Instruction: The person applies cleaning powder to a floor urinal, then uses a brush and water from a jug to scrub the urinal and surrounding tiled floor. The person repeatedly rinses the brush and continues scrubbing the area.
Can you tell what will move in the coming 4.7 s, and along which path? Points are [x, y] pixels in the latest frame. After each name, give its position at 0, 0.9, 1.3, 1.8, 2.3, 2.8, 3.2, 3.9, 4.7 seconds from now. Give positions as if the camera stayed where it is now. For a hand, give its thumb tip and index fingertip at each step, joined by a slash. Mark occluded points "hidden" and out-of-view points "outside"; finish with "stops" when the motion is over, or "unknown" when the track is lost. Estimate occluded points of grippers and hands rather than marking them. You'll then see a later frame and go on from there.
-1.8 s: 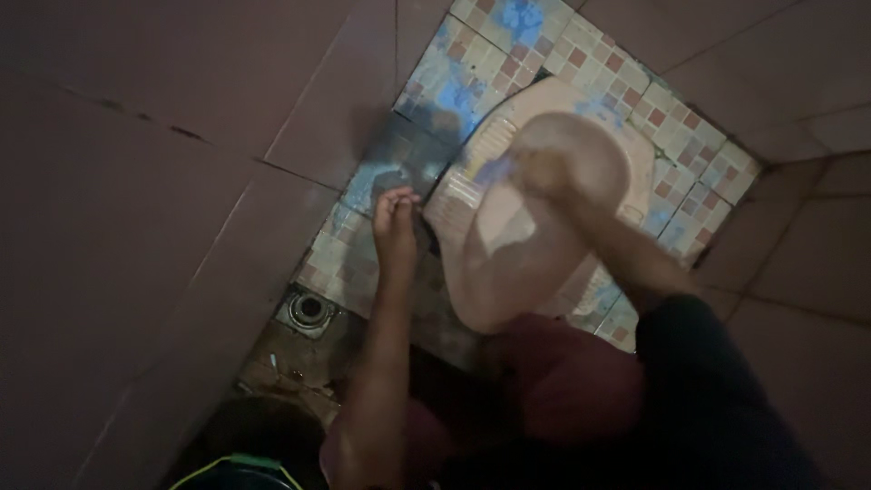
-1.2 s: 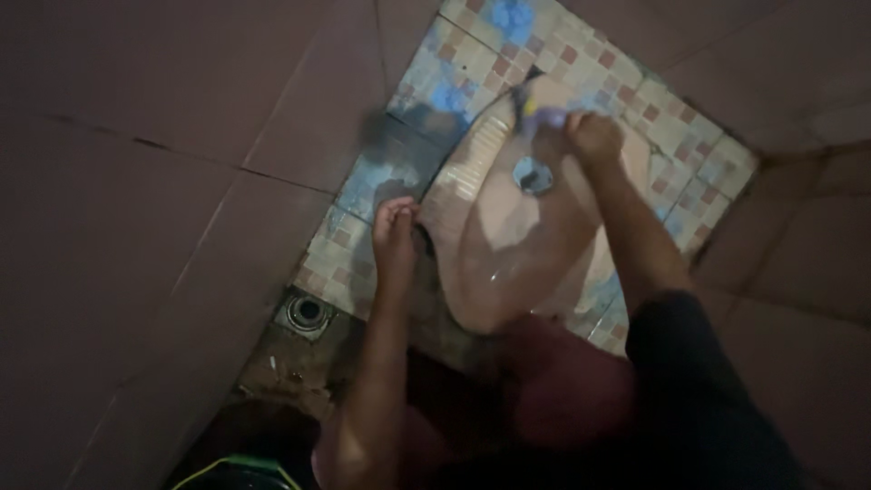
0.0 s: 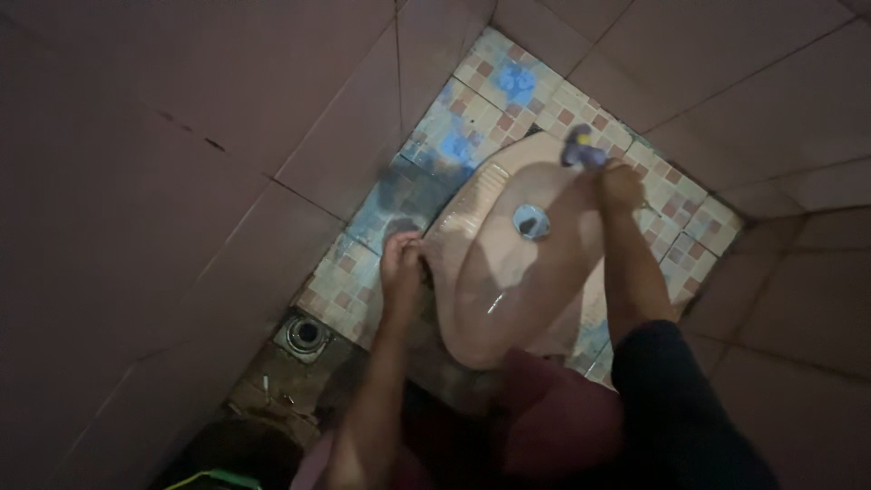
purple scrub brush with yellow dot: [588, 152] [556, 107] [541, 97] [507, 105] [447, 141] [598, 138] [529, 63] [519, 100] [610, 139]
left hand: [413, 241]/[417, 232] [404, 241]/[408, 235] [409, 244]/[413, 237] [411, 242]/[418, 239] [431, 236]/[435, 233] [429, 224]/[435, 221] [460, 205]/[466, 203] [453, 199]/[458, 197] [429, 208]/[435, 205]
right hand: [535, 165]/[550, 162] [530, 153]/[546, 137] [515, 142]/[525, 132] [522, 128]/[524, 127] [472, 148]/[480, 141] [582, 149]/[586, 172] [523, 86]/[531, 88] [534, 124]/[536, 133] [615, 140]/[613, 143]

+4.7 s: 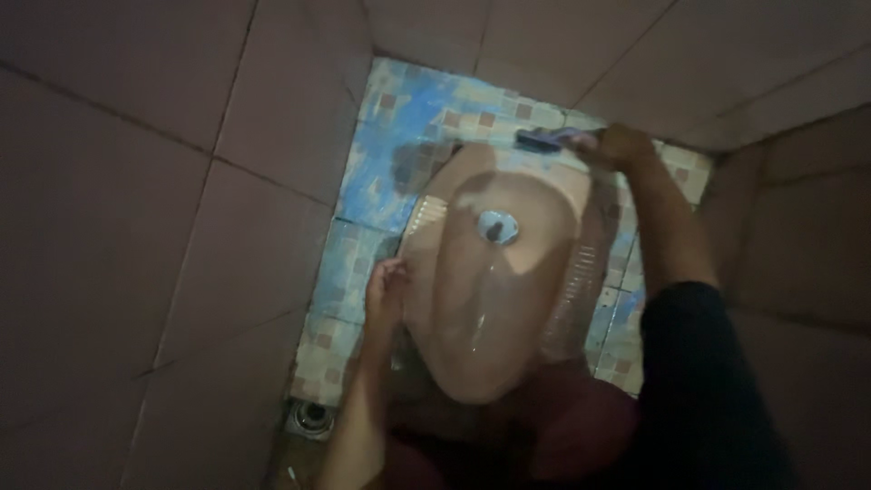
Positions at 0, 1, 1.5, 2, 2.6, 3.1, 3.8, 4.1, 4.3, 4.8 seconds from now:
purple scrub brush with yellow dot: [555, 139] [434, 196] [403, 240] [430, 196] [425, 188] [434, 176] [404, 208] [410, 202] [399, 198] [437, 146]
left hand: [397, 268]/[403, 262] [392, 280]/[395, 273] [380, 292]/[381, 282] [373, 295]/[375, 286] [373, 296]/[376, 287] [377, 287]/[381, 279] stops
right hand: [559, 143]/[560, 139] [460, 143]/[469, 144] [414, 194]/[423, 187] [446, 171]/[446, 172] [441, 175]/[445, 173] [450, 186]/[469, 177] [434, 211]/[438, 204] [429, 209]/[443, 205] [415, 201]/[429, 198] [442, 186]/[457, 185]

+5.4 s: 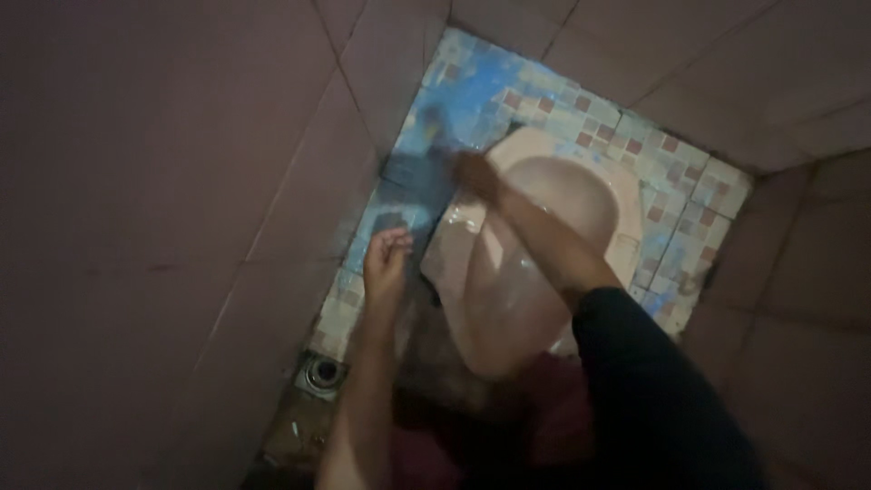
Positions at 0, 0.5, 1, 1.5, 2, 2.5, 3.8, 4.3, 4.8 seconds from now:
purple scrub brush with yellow dot: [442, 142] [410, 149] [418, 164] [452, 98] [416, 163] [444, 73] [477, 100] [481, 73] [601, 100]
left hand: [400, 238]/[403, 229] [403, 237]/[408, 233] [397, 245]/[399, 238] [390, 255]/[392, 249] [388, 256]/[391, 250] [384, 258]/[387, 251] [394, 245]/[398, 237] [417, 157]/[419, 150] [448, 101]/[444, 83]
right hand: [449, 167]/[455, 165] [421, 176]/[420, 173] [426, 182]/[418, 163] [454, 129]/[456, 136] [440, 186]/[430, 169] [454, 111]/[447, 86] [487, 112]/[485, 122] [487, 87]/[480, 104] [609, 117]/[593, 131]

